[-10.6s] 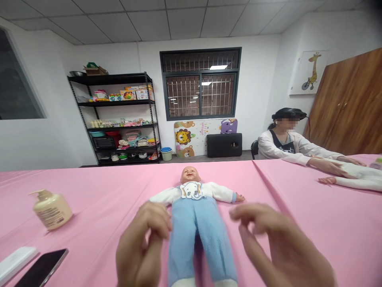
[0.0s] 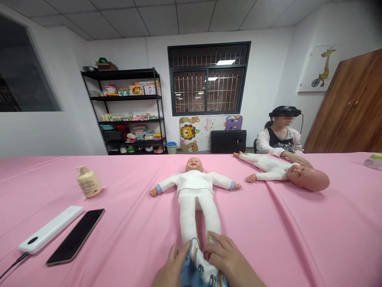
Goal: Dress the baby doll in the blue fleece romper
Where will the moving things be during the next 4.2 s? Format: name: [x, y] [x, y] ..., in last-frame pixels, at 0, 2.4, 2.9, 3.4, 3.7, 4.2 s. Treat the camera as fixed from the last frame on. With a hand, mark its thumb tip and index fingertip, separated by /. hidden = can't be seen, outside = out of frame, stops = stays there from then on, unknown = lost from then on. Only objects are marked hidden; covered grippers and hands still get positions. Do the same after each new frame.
baby doll in white top with blue cuffs: [195, 187] [192, 165] stops
blue fleece romper: [200, 269] [194, 194] [193, 194] [191, 196] [192, 193] [192, 197]
left hand: outside/[190, 243] [187, 192]/[185, 176] [185, 183]/[186, 180] [183, 177]/[184, 175] [184, 179]/[186, 178] [184, 177]/[184, 183]
right hand: [209, 272]/[202, 266] [195, 172]/[194, 175] [195, 171]/[194, 171] [189, 187]/[189, 178] [193, 179]/[194, 177] [193, 182]/[189, 181]

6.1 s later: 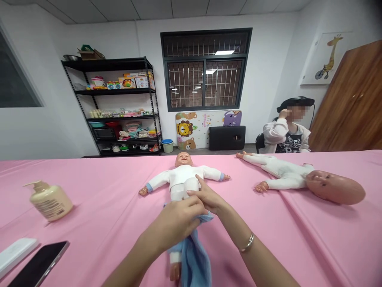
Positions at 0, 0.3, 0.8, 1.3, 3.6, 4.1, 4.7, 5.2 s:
baby doll in white top with blue cuffs: [184, 179] [183, 178] [185, 179] [185, 179] [187, 186] [186, 187] [191, 186] [191, 192]
blue fleece romper: [192, 243] [189, 231] [185, 221] [191, 215] [188, 207] [188, 208] [196, 209] [193, 215]
left hand: [198, 217]/[206, 219] [195, 201]/[195, 200] [187, 194]/[183, 190] [185, 204]/[188, 199] [170, 185]/[170, 188] [172, 193]/[174, 188] [175, 200]/[178, 194] [163, 193]/[163, 188]
right hand: [188, 191]/[197, 176] [185, 190]/[193, 177] [193, 198]/[192, 197] [200, 188]/[196, 186] [208, 180]/[206, 182] [204, 185]/[203, 187] unknown

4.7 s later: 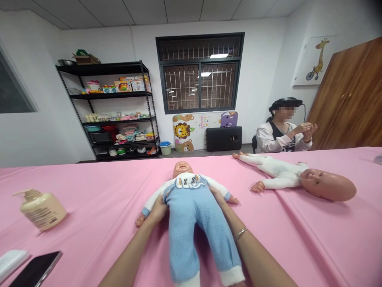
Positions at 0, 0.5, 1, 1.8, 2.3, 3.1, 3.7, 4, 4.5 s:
baby doll in white top with blue cuffs: [188, 189] [188, 196] stops
blue fleece romper: [194, 212] [191, 219] [191, 219] [191, 219] [191, 220] [191, 220] [188, 221] hidden hidden
left hand: [172, 204]/[175, 197] [160, 197]/[160, 192] [165, 199]/[168, 201] [165, 193]/[162, 187] [164, 190]/[158, 182] [162, 190]/[160, 197] [168, 195]/[167, 191] unknown

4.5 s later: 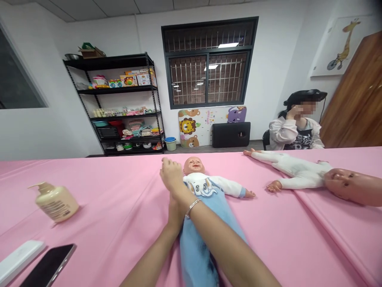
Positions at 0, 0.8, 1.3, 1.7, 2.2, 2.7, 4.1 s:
baby doll in white top with blue cuffs: [198, 194] [196, 194] [193, 192] [197, 194] [198, 206] [194, 202] [196, 208]
blue fleece romper: hidden [200, 220] [202, 219] [203, 218] [202, 235] [201, 237] [205, 246]
right hand: [161, 171]/[162, 166] [176, 176]/[174, 170] unknown

